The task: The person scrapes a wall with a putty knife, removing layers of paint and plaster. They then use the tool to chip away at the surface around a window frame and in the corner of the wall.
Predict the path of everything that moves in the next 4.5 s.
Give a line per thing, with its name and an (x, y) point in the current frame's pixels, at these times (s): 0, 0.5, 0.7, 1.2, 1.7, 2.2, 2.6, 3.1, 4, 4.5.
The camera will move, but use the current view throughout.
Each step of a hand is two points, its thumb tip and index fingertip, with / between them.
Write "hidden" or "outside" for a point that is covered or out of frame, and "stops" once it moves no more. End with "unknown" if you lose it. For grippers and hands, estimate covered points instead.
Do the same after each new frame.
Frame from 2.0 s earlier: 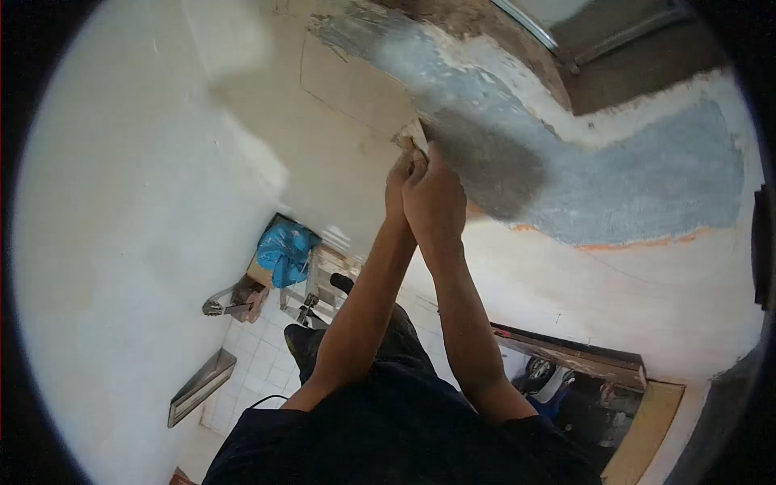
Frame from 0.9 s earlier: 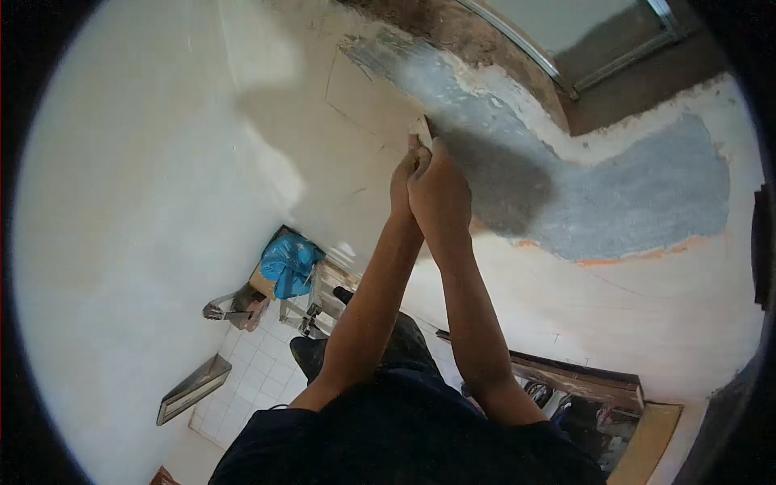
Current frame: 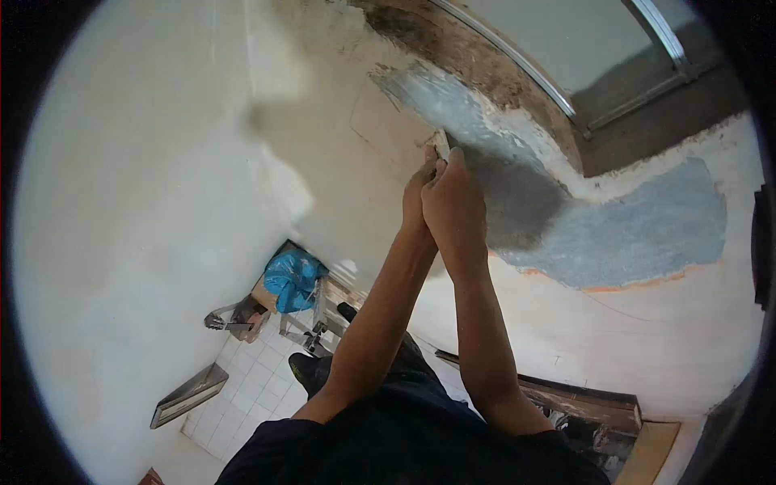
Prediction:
putty knife with green handle: (441, 152) (385, 106) (376, 102) (473, 195) (435, 158) (377, 112) (403, 116) (373, 99) (386, 113) (374, 96)
left hand: (426, 149)/(447, 153) (388, 120)/(412, 125) (398, 125)/(422, 135) (461, 195)/(479, 212) (427, 161)/(451, 174) (358, 118)/(384, 124) (394, 119)/(417, 119) (395, 110)/(416, 112) (376, 110)/(398, 120) (355, 99)/(382, 101)
right hand: (435, 160)/(446, 166) (385, 117)/(396, 126) (369, 111)/(383, 117) (469, 213)/(478, 209) (430, 171)/(441, 172) (368, 125)/(379, 126) (395, 122)/(408, 125) (364, 116)/(380, 110) stops

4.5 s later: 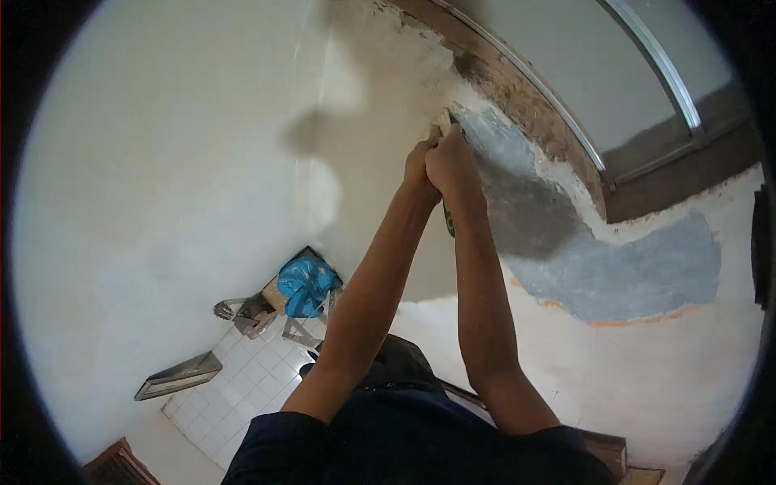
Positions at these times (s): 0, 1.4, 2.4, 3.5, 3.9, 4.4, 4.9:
putty knife with green handle: (445, 129) (435, 135) (499, 226) (493, 218) (482, 204) (434, 146) (498, 238)
left hand: (427, 128)/(449, 134) (424, 135)/(440, 135) (499, 235)/(511, 244) (486, 223)/(500, 231) (492, 215)/(493, 214) (421, 152)/(441, 153) (509, 246)/(510, 251)
right hand: (439, 144)/(453, 141) (428, 144)/(439, 145) (500, 239)/(501, 244) (493, 228)/(496, 232) (482, 209)/(485, 213) (432, 153)/(438, 160) (493, 249)/(499, 246)

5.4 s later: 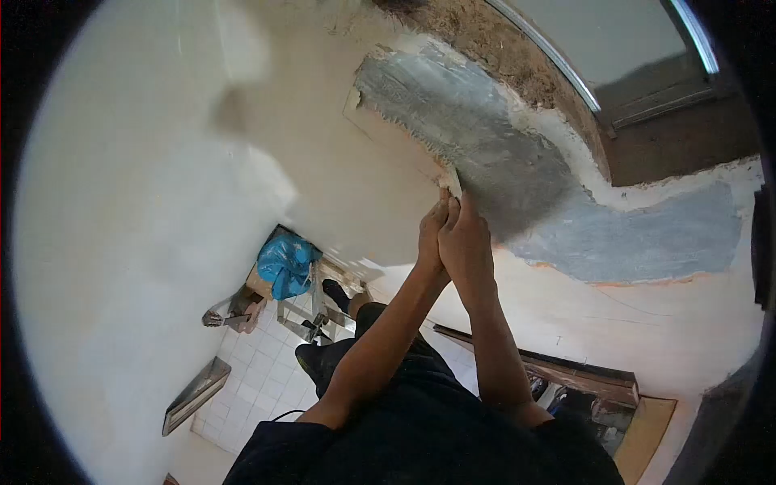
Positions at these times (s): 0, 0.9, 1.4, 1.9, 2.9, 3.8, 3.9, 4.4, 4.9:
putty knife with green handle: (452, 188) (371, 121) (461, 195) (398, 133) (446, 195) (431, 178) (429, 176) (425, 173) (373, 133)
left hand: (441, 200)/(461, 200) (370, 139)/(395, 135) (469, 216)/(466, 208) (408, 154)/(415, 152) (432, 236)/(446, 230) (417, 185)/(439, 188) (437, 191)/(449, 200) (422, 182)/(441, 186) (370, 142)/(392, 140)
right hand: (452, 205)/(458, 199) (371, 140)/(383, 138) (449, 214)/(459, 208) (397, 152)/(408, 147) (442, 208)/(451, 202) (429, 191)/(434, 189) (426, 190)/(432, 191) (424, 186)/(429, 182) (370, 147)/(377, 145)

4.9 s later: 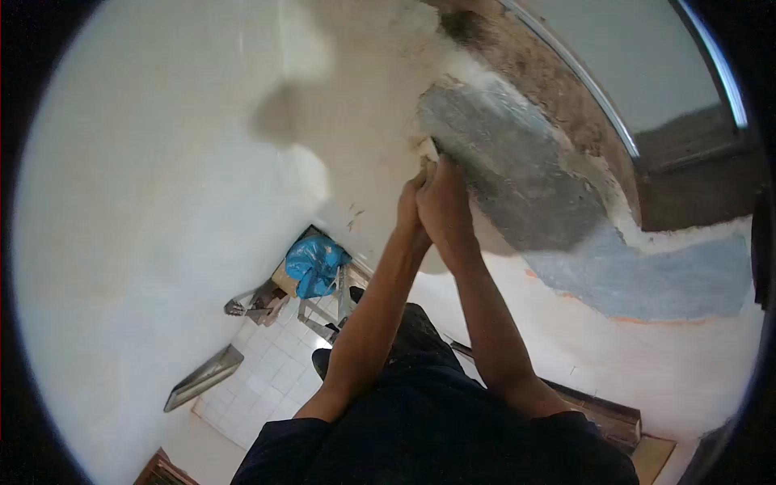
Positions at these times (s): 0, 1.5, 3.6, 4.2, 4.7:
putty knife with green handle: (429, 155) (461, 188) (486, 214) (481, 211) (458, 189)
left hand: (425, 164)/(446, 163) (450, 195)/(472, 197) (477, 218)/(493, 225) (473, 211)/(485, 227) (456, 196)/(467, 202)
right hand: (427, 169)/(432, 167) (460, 204)/(464, 204) (479, 227)/(486, 223) (469, 223)/(475, 210) (452, 202)/(458, 203)

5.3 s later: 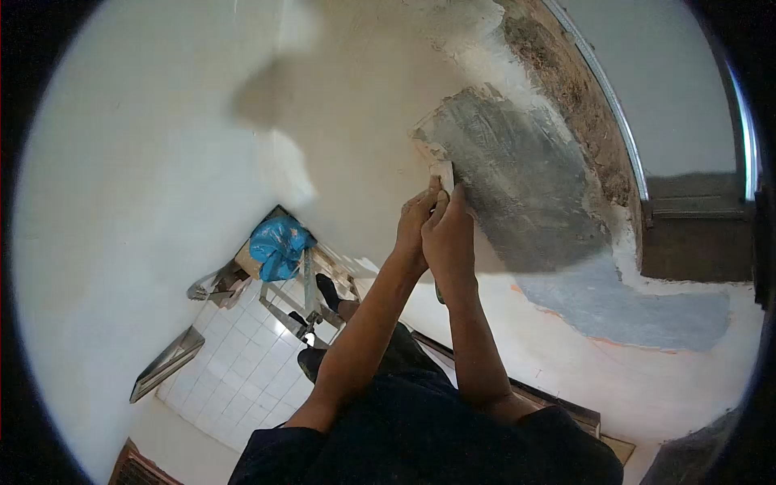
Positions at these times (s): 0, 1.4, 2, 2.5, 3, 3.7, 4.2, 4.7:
putty knife with green handle: (444, 183) (434, 153) (438, 142) (447, 137) (454, 129) (435, 161) (413, 143) (416, 140)
left hand: (435, 178)/(452, 205) (433, 155)/(437, 161) (429, 143)/(437, 148) (430, 129)/(455, 143) (434, 121)/(462, 133) (422, 165)/(444, 164) (401, 148)/(419, 150) (396, 143)/(413, 144)
right hand: (439, 196)/(445, 195) (425, 169)/(431, 166) (428, 153)/(434, 145) (435, 149)/(446, 143) (447, 140)/(453, 143) (430, 173)/(436, 168) (403, 153)/(410, 153) (405, 153)/(422, 148)

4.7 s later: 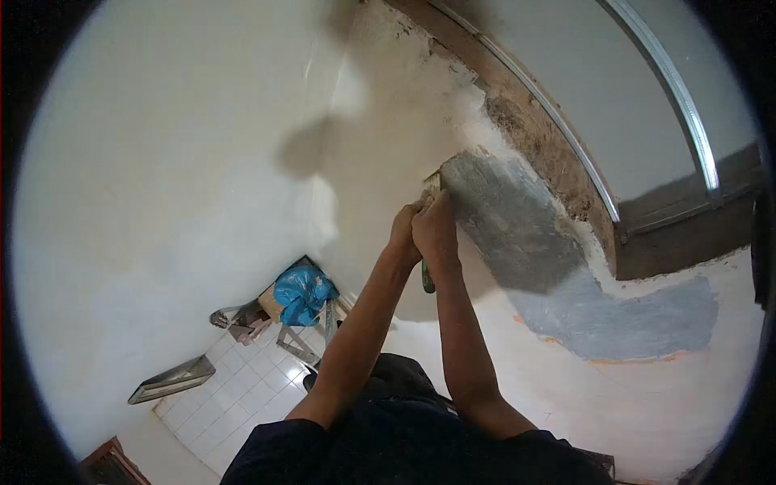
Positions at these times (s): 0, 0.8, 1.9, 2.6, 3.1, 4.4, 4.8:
putty knife with green handle: (433, 190) (442, 198) (429, 265) (338, 363) (326, 381) (459, 213) (448, 201)
left hand: (418, 193)/(431, 194) (436, 193)/(448, 199) (424, 242)/(427, 258) (338, 367)/(338, 369) (316, 377)/(319, 380) (452, 196)/(468, 210) (445, 179)/(458, 201)
right hand: (424, 198)/(437, 196) (435, 202)/(442, 200) (423, 269)/(423, 265) (341, 379)/(347, 372) (331, 396)/(335, 390) (465, 231)/(447, 237) (449, 218)/(435, 220)

